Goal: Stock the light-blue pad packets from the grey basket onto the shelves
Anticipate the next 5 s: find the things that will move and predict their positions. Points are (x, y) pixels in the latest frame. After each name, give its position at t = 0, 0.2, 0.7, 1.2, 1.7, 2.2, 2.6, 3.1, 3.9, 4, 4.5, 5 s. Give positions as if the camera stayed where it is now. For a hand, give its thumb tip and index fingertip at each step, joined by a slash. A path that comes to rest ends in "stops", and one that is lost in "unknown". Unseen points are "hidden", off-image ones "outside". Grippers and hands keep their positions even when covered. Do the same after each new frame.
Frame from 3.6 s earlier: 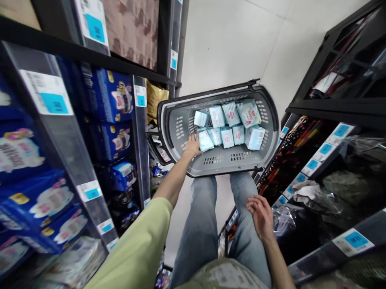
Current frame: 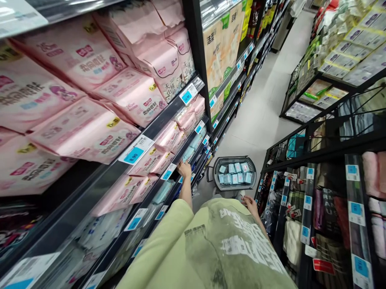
light-blue pad packet: (245, 167) (245, 167) (245, 167) (245, 167) (245, 167) (244, 167) (236, 173) (238, 180) (232, 185) (232, 185) (227, 180) (228, 178)
left hand: (187, 162)/(183, 160) (188, 161)/(184, 159) (194, 170)/(189, 164) (230, 192)/(231, 190) (237, 175)/(235, 169) (247, 173)/(242, 165) (237, 181)/(232, 170) (239, 186)/(232, 177) (228, 184)/(226, 183) (228, 184)/(226, 183) (226, 175)/(229, 177) (224, 172)/(227, 174)
right hand: (244, 198)/(245, 198) (246, 197)/(247, 199) (248, 191)/(247, 195) (259, 198)/(255, 204) (261, 217)/(258, 219) (259, 226)/(257, 224) (258, 210)/(257, 213) (239, 182)/(239, 185) (235, 182)/(233, 188) (235, 183)/(234, 188) (228, 189)/(228, 182) (225, 186)/(230, 178)

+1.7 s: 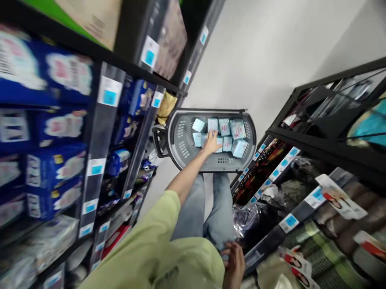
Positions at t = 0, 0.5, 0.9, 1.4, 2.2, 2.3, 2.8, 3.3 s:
light-blue pad packet: (238, 129) (237, 129) (217, 147) (212, 169) (197, 178) (199, 179) (182, 178) (181, 179)
left hand: (222, 144)/(219, 132) (242, 139)/(236, 122) (217, 158)/(210, 137) (212, 181)/(202, 159) (189, 177)/(191, 167) (190, 177)/(191, 167) (183, 163)/(194, 161) (173, 163)/(188, 158)
right hand: (236, 249)/(232, 244) (230, 256)/(229, 248) (235, 235)/(233, 232) (215, 171)/(218, 168) (205, 175)/(204, 176) (205, 176)/(206, 176) (181, 198)/(181, 186) (171, 198)/(183, 183)

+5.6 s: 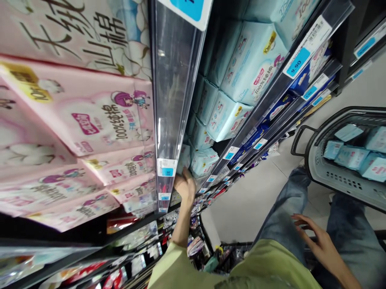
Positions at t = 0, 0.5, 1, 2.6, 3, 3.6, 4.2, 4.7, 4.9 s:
light-blue pad packet: (348, 132) (348, 132) (348, 132) outside outside hidden (219, 255) (206, 230) (205, 225)
right hand: (297, 227)/(293, 218) (303, 227)/(298, 218) (378, 223)/(378, 224) outside outside unknown

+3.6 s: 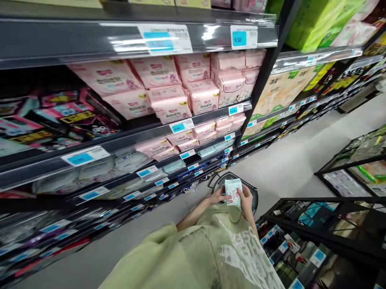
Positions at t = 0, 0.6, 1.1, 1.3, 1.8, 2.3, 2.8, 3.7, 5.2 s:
light-blue pad packet: (233, 192) (206, 182) (196, 181) (194, 180) (198, 180) (195, 178) (181, 168) (174, 164) hidden
right hand: (238, 188)/(240, 184) (207, 183)/(216, 174) (197, 189)/(205, 176) (197, 188)/(202, 176) (200, 188)/(204, 176) (198, 188)/(192, 184) (204, 190)/(202, 188) (204, 195)/(200, 194) (232, 210)/(230, 211)

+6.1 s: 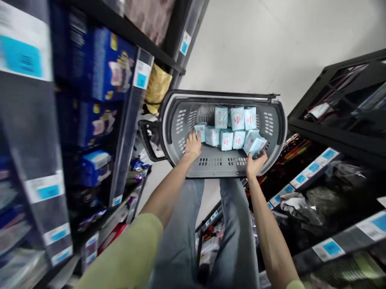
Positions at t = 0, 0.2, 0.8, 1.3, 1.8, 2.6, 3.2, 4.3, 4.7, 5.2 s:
light-blue pad packet: (200, 132) (201, 131) (199, 132) (203, 157) (230, 169) (221, 174) (184, 203) hidden hidden hidden
left hand: (201, 149)/(199, 131) (203, 145)/(201, 127) (200, 137)/(202, 122) (193, 164)/(201, 153) (207, 174)/(226, 174) (202, 189)/(203, 170) (171, 244)/(142, 193) unknown
right hand: (252, 153)/(262, 150) (253, 153)/(259, 151) (250, 157)/(258, 155) (217, 185)/(232, 157) (239, 185)/(242, 169) (218, 197)/(234, 174) (190, 249)/(165, 253) outside/(168, 267) outside/(161, 262) (162, 285)/(163, 256)

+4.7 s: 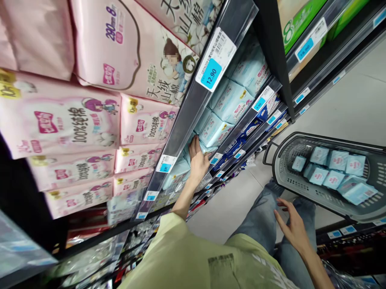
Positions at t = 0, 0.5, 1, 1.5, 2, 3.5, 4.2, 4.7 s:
light-blue pad packet: (205, 148) (204, 149) (199, 153) (195, 158) hidden hidden hidden hidden
light-blue pad packet: (359, 193) (359, 193) (359, 193) (359, 193) (356, 193) (307, 264) outside (279, 282)
left hand: (209, 152)/(196, 136) (201, 153)/(193, 135) (184, 149)/(189, 138) (275, 244)/(285, 246) (264, 208)/(260, 206) (300, 272)/(290, 227) outside outside/(247, 241)
right hand: (275, 211)/(277, 200) (275, 210)/(276, 200) (279, 209)/(279, 201) (317, 212)/(318, 209) (341, 201)/(358, 207) outside outside/(302, 274) outside/(303, 286)

